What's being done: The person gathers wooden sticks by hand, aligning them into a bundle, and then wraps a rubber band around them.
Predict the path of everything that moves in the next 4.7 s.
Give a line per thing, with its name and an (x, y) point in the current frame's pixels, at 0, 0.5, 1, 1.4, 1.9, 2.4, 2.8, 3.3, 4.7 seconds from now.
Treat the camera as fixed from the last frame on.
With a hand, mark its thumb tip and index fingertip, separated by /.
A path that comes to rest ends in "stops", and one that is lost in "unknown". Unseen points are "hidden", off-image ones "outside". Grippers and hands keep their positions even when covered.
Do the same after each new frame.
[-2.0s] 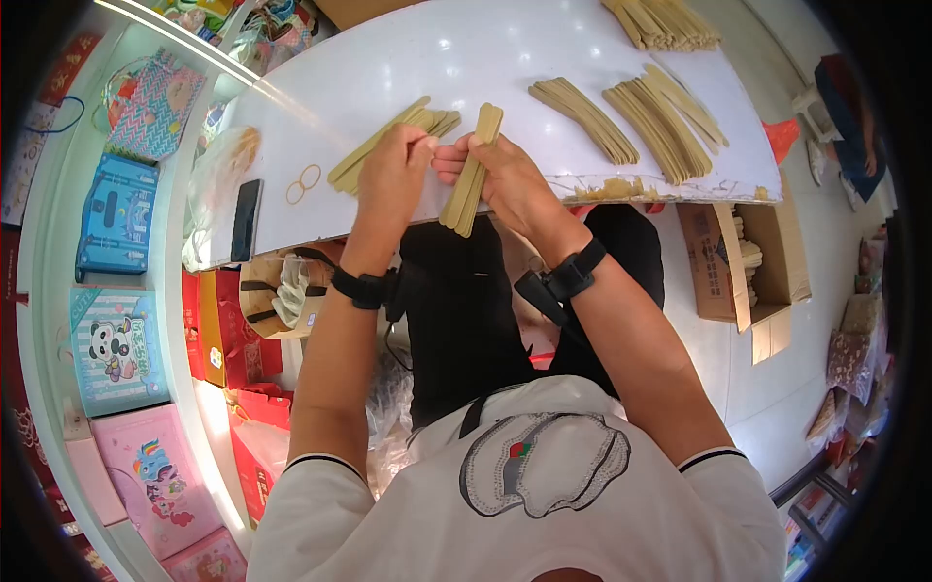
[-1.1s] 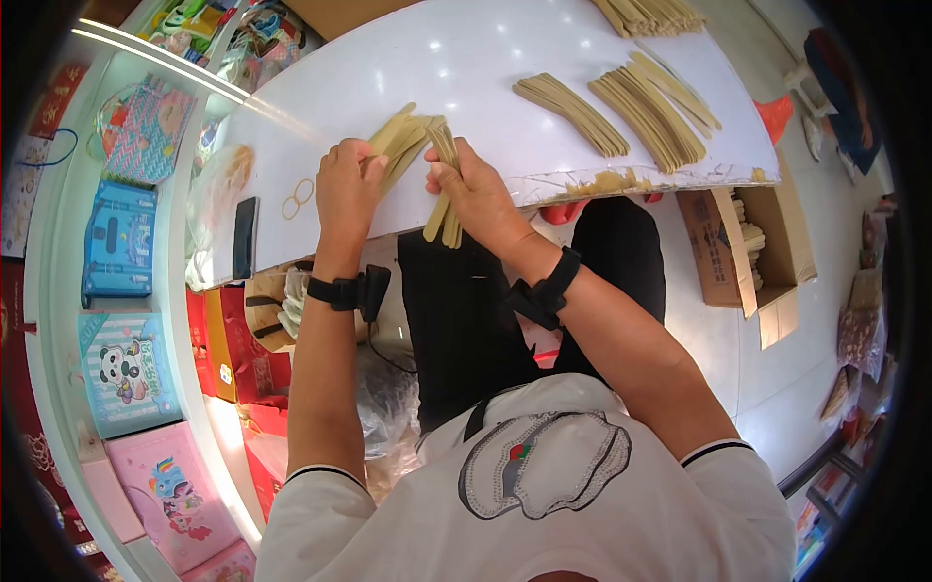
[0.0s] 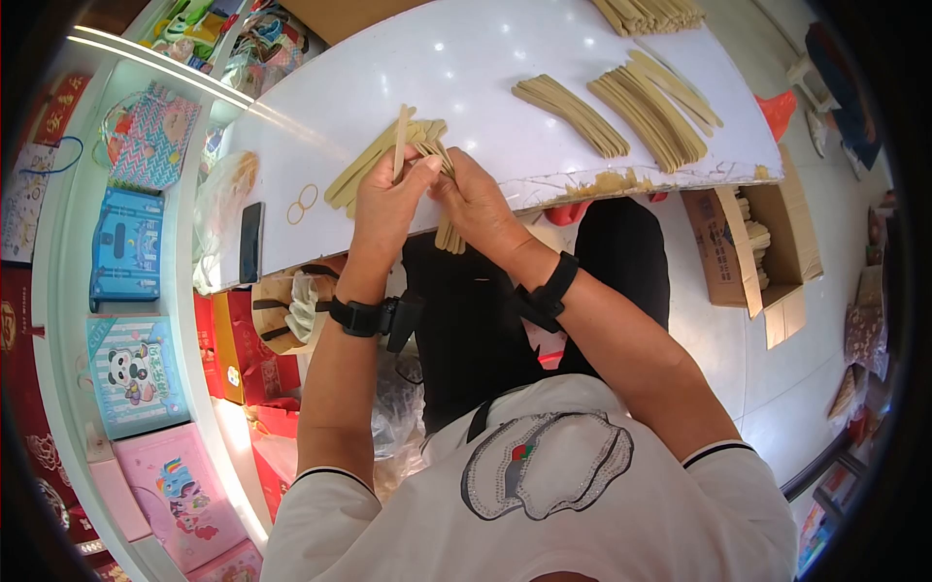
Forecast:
bundle of wooden sticks: (446, 194) (457, 179) (458, 177) (458, 175) (463, 175) (472, 175) (465, 176) stops
flat wooden stick: (400, 147) (424, 153) (437, 185) (439, 184) hidden hidden hidden hidden hidden
flat wooden stick: hidden hidden hidden hidden (426, 172) (464, 179) hidden hidden hidden
left hand: (433, 157)/(431, 161) (419, 159)/(438, 160) (397, 163)/(389, 151) (378, 178)/(369, 171) (423, 174)/(426, 176) (469, 179)/(458, 173) (385, 175)/(378, 162) (402, 165)/(400, 166) (362, 153)/(358, 147)
right hand: (432, 176)/(438, 171) (443, 147)/(439, 168) (439, 150)/(438, 165) (444, 145)/(439, 158) (455, 140)/(446, 154) (463, 136)/(445, 156) (457, 142)/(447, 153) stops

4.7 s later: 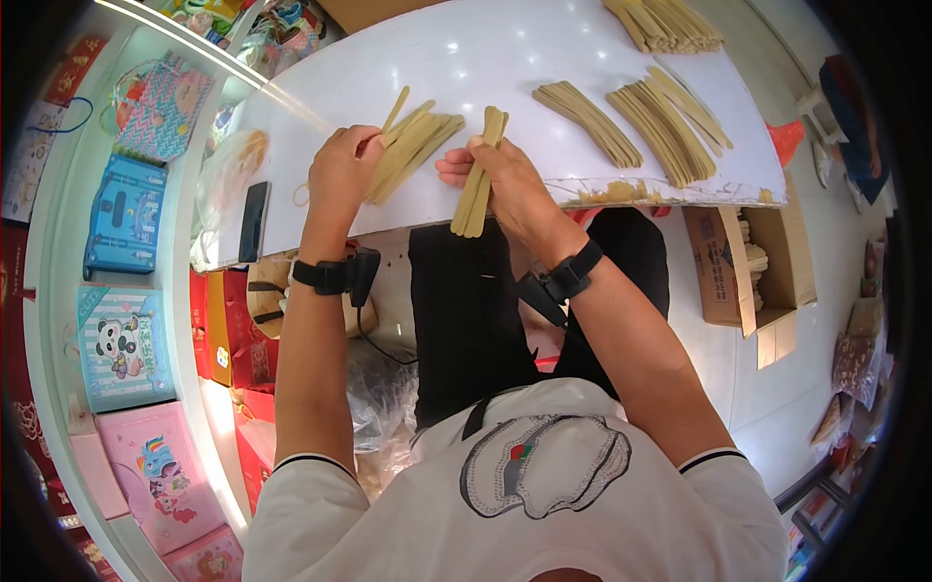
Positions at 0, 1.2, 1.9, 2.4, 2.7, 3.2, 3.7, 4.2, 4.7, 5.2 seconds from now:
flat wooden stick: (380, 137) hidden (375, 136) (441, 146) (457, 167) (451, 176) (450, 156) (445, 192) (449, 187) (449, 184)
flat wooden stick: hidden hidden hidden (439, 178) (443, 183) (440, 170) (364, 141) (441, 180) (444, 183) (421, 177)
left hand: (379, 139)/(376, 133) (401, 158)/(392, 154) (376, 134)/(370, 132) (445, 155)/(439, 153) (449, 157)/(439, 154) (431, 160)/(431, 175) (369, 139)/(373, 150) (445, 176)/(427, 178) (455, 174)/(446, 182) (428, 162)/(425, 168)
right hand: (475, 136)/(463, 151) (475, 141)/(464, 149) (475, 139)/(464, 149) (475, 134)/(466, 150) (469, 138)/(463, 147) (469, 141)/(465, 151) (472, 140)/(468, 160) (467, 142)/(459, 150) (459, 147)/(454, 155) (470, 142)/(464, 152)

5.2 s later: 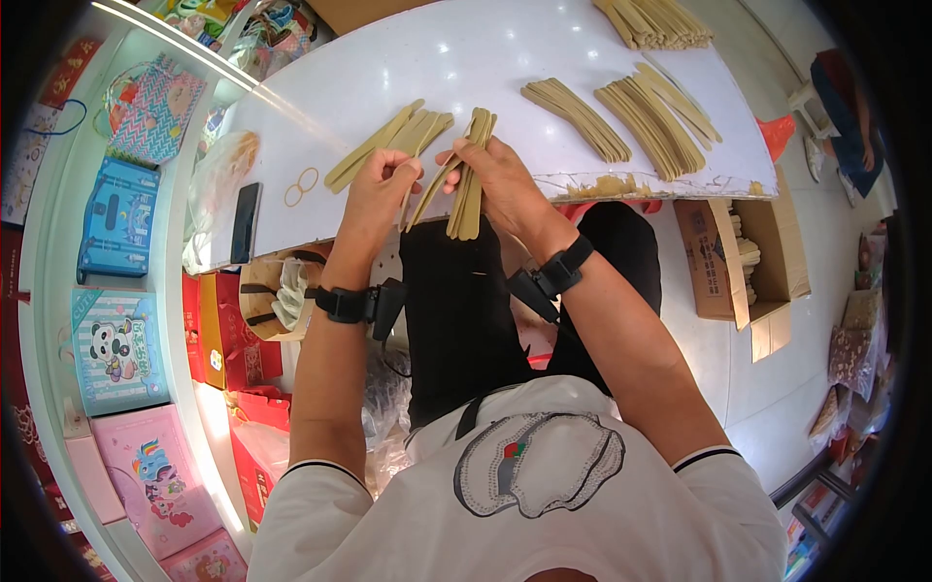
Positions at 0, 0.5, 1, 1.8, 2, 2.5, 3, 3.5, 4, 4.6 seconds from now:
flat wooden stick: (411, 175) (438, 183) (439, 179) hidden hidden hidden hidden hidden hidden hidden
flat wooden stick: hidden hidden hidden hidden hidden (408, 148) (458, 164) hidden hidden hidden
flat wooden stick: hidden hidden hidden hidden hidden hidden hidden hidden (397, 137) (457, 163)
left hand: (417, 160)/(414, 166) (443, 181)/(442, 182) (449, 176)/(446, 174) (450, 181)/(437, 178) (382, 144)/(374, 138) (404, 138)/(404, 141) (461, 151)/(463, 157) (379, 143)/(371, 140) (398, 131)/(393, 132) (447, 150)/(442, 154)
right hand: (458, 138)/(452, 149) (459, 137)/(450, 152) (457, 135)/(446, 152) (462, 135)/(452, 143) (462, 136)/(455, 144) (465, 132)/(451, 144) (473, 127)/(453, 137) (464, 136)/(453, 140) stops

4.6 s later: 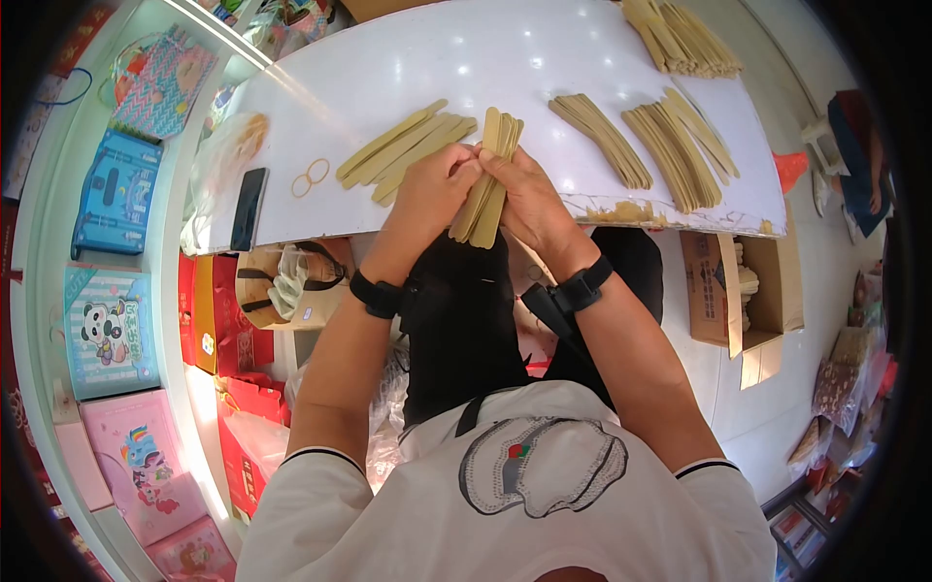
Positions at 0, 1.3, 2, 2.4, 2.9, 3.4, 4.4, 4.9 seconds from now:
flat wooden stick: hidden (450, 169) (467, 178) (461, 177) (471, 166) hidden hidden hidden
left hand: (470, 158)/(464, 161) (452, 163)/(451, 165) (458, 172)/(456, 173) (451, 171)/(447, 168) (469, 158)/(473, 157) (476, 162)/(473, 165) (393, 156)/(386, 154) (394, 156)/(384, 153)

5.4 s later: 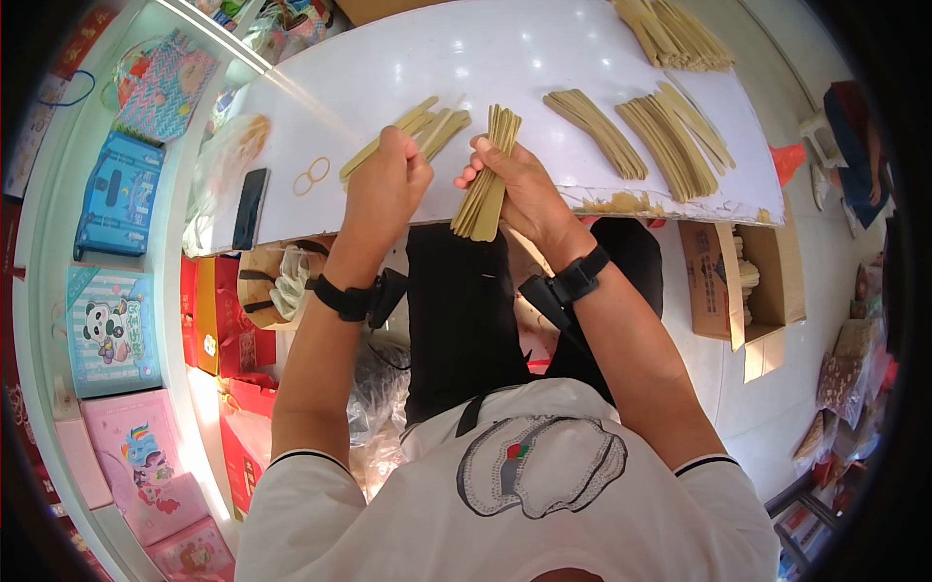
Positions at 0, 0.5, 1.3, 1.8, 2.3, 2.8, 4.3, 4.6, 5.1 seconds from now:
flat wooden stick: (430, 144) (459, 179) (461, 180) (460, 180) (458, 179) hidden hidden hidden hidden
flat wooden stick: hidden hidden hidden hidden (403, 140) (461, 170) hidden hidden hidden
left hand: (418, 158)/(405, 154) (443, 156)/(435, 151) (415, 144)/(407, 140) (411, 149)/(396, 148) (398, 131)/(397, 133) (463, 154)/(461, 158) (450, 160)/(452, 166) (460, 162)/(463, 167) (415, 138)/(408, 134)

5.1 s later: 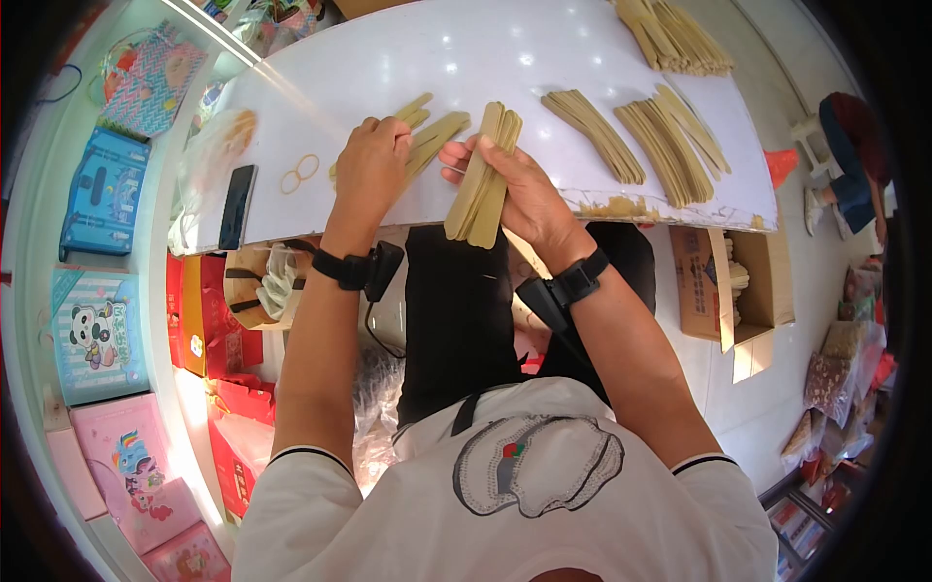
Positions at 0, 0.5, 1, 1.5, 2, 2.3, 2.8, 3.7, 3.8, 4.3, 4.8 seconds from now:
flat wooden stick: hidden (412, 137) (468, 166) hidden hidden hidden hidden hidden hidden hidden hidden
flat wooden stick: hidden hidden hidden hidden (397, 138) (436, 140) (464, 171) hidden hidden hidden hidden
flat wooden stick: hidden hidden hidden hidden hidden hidden hidden (394, 140) (397, 139) (452, 160) (467, 169)
left hand: (409, 137)/(402, 132) (406, 140)/(395, 137) (462, 168)/(462, 172) (404, 144)/(397, 138) (400, 143)/(388, 144) (431, 145)/(438, 148) (463, 172)/(461, 174) (397, 146)/(391, 140) (390, 143)/(383, 139) (443, 166)/(447, 172) (463, 178)/(463, 175)

